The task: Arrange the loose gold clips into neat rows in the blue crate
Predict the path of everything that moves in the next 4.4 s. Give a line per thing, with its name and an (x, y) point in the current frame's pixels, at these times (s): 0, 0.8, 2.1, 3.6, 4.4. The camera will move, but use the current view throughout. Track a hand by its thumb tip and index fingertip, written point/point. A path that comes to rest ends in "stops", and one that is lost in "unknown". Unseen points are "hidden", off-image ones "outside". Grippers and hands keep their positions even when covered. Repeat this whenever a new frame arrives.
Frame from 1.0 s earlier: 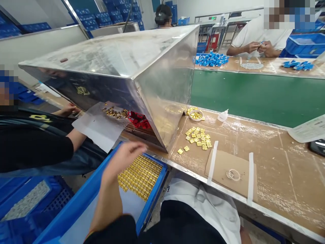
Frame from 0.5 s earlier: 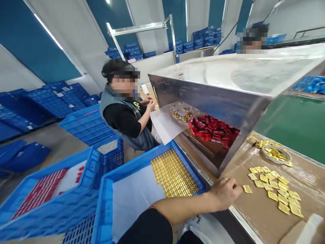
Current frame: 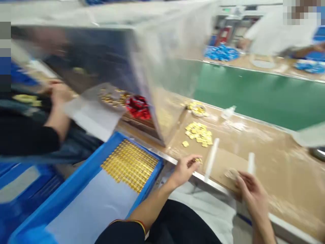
square gold clip: (198, 161) (225, 171) (223, 173) stops
left hand: (201, 164)/(202, 159) (223, 175)/(224, 169) (224, 178)/(223, 171) stops

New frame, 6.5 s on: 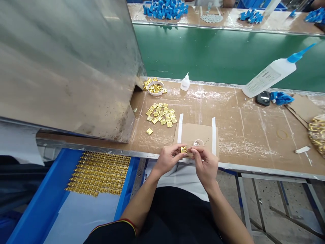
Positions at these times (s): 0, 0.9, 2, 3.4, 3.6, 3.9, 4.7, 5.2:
square gold clip: (184, 149) (184, 149) hidden (68, 221) (67, 221) (35, 233) (141, 196) (148, 184)
small gold metal fitting: hidden hidden hidden hidden hidden hidden (153, 194) (159, 180)
left hand: (187, 153)/(188, 146) (186, 152)/(187, 146) (115, 194)/(125, 180) (62, 227)/(80, 207) (61, 227)/(79, 207) (28, 242)/(54, 211) (138, 209)/(148, 176) (150, 194)/(151, 171)
right hand: (193, 149)/(189, 150) (192, 148)/(188, 150) (4, 232)/(13, 226) unknown

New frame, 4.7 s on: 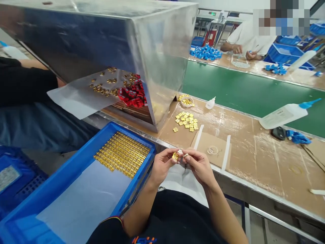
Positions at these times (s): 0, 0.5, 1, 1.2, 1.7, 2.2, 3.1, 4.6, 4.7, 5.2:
square gold clip: (176, 157) (182, 151) (182, 149) (184, 149) (184, 152) (183, 151) (185, 150) (175, 159) stops
small gold metal fitting: (185, 157) (190, 150) (187, 149) (185, 150) (185, 152) (185, 151) (187, 150) (177, 160) stops
left hand: (176, 160)/(179, 150) (185, 154)/(184, 146) (185, 150)/(185, 143) (188, 151)/(187, 144) (190, 155)/(189, 149) (188, 156)/(185, 148) (188, 154)/(185, 149) (175, 159)/(175, 161) stops
right hand: (185, 157)/(182, 153) (191, 153)/(188, 145) (189, 148)/(184, 144) (188, 148)/(185, 149) (186, 151)/(186, 158) (186, 152)/(184, 154) (187, 152)/(185, 149) (179, 165)/(180, 157) (178, 165)/(178, 157) (180, 160)/(178, 157)

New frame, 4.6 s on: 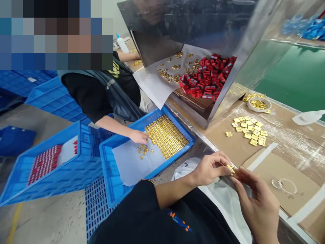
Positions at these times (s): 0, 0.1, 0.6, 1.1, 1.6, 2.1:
square gold clip: (231, 169) (230, 170) (233, 173) (238, 174) (242, 168) (243, 163)
small gold metal fitting: (233, 172) (232, 172) (236, 174) (241, 176) (246, 170) (247, 164)
left hand: (237, 172)/(229, 172) (234, 171)/(227, 172) (239, 175)/(231, 175) (243, 171)/(235, 178) (250, 168)/(239, 173) (250, 161)/(239, 168)
right hand: (233, 178)/(235, 171) (232, 178)/(232, 169) (236, 175)/(232, 168) (243, 174)/(238, 177) (246, 173)/(243, 175) (251, 167)/(245, 167)

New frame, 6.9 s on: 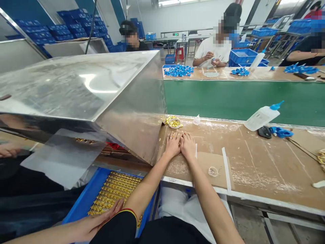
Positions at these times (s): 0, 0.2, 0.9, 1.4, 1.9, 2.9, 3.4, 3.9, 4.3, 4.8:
handful of square gold clips: hidden hidden hidden (178, 147) (177, 145) (176, 140) (174, 172) (87, 240) (86, 225) (86, 211)
left hand: (181, 142)/(181, 133) (180, 141)/(182, 135) (181, 143)/(179, 142) (179, 147)/(176, 143) (180, 144)/(178, 143) (171, 134)/(172, 135) unknown
right hand: (182, 139)/(182, 134) (181, 139)/(179, 137) (180, 144)/(178, 145) (179, 146)/(177, 144) (181, 146)/(177, 143) (174, 136)/(171, 129) (172, 159)/(165, 159) (145, 226)/(136, 229) (184, 183)/(182, 180) (181, 162)/(180, 157)

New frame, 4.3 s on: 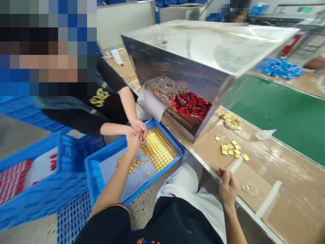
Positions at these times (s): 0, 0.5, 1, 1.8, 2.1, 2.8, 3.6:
handful of square gold clips: (147, 142) (147, 136) (147, 130) (153, 139) stops
small handful of square gold clips: (232, 149) (232, 149) (228, 143) (225, 144) hidden hidden (192, 148)
left hand: (141, 136)/(143, 137) (146, 128)/(146, 131) (147, 128)/(147, 130) (226, 141)/(227, 142) (230, 143)/(225, 142) (204, 143)/(200, 145) (141, 138)/(142, 136)
right hand: (226, 172)/(219, 170) (230, 157)/(229, 153) (222, 140)/(234, 139) (226, 144)/(228, 146) (228, 146)/(228, 147) (224, 146)/(225, 149) (185, 140)/(185, 148)

